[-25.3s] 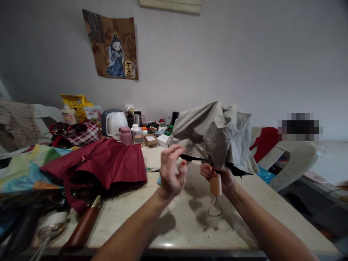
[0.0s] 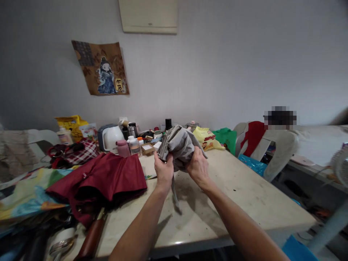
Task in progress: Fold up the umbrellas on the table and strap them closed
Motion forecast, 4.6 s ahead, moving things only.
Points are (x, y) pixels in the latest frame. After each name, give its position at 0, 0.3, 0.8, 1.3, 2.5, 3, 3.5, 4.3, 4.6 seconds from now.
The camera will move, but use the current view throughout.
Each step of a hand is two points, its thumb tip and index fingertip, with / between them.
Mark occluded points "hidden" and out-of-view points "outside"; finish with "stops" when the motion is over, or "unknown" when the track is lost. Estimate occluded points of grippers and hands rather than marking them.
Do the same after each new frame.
grey folding umbrella with wooden handle: (181, 147) (178, 148) (185, 160) (186, 167) (196, 190) (205, 179) (199, 178) (201, 171) (203, 183)
right hand: (192, 161)/(191, 153) (188, 161)/(190, 153) (196, 170)/(193, 161) (186, 182)/(187, 167) (195, 164)/(196, 132) (212, 141)/(205, 137) (212, 175)/(198, 166) (195, 162)/(200, 155) (202, 164)/(202, 162)

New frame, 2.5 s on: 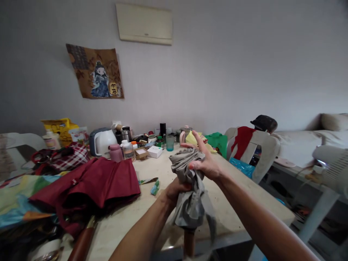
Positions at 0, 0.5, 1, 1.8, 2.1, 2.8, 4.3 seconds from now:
grey folding umbrella with wooden handle: (189, 190) (196, 179) (191, 179) (194, 173) (195, 184) (186, 174) (197, 178)
left hand: (189, 186)/(197, 178) (191, 183)/(198, 188) (187, 182)/(196, 181) (197, 184)/(191, 172) (194, 184)/(201, 182) (190, 178)/(191, 173) (195, 185)/(191, 169)
right hand: (187, 165)/(188, 136) (203, 144)/(197, 140) (202, 175)/(190, 167) (188, 164)/(193, 158) (194, 166)/(194, 164) (214, 165)/(210, 163) (190, 164)/(189, 160)

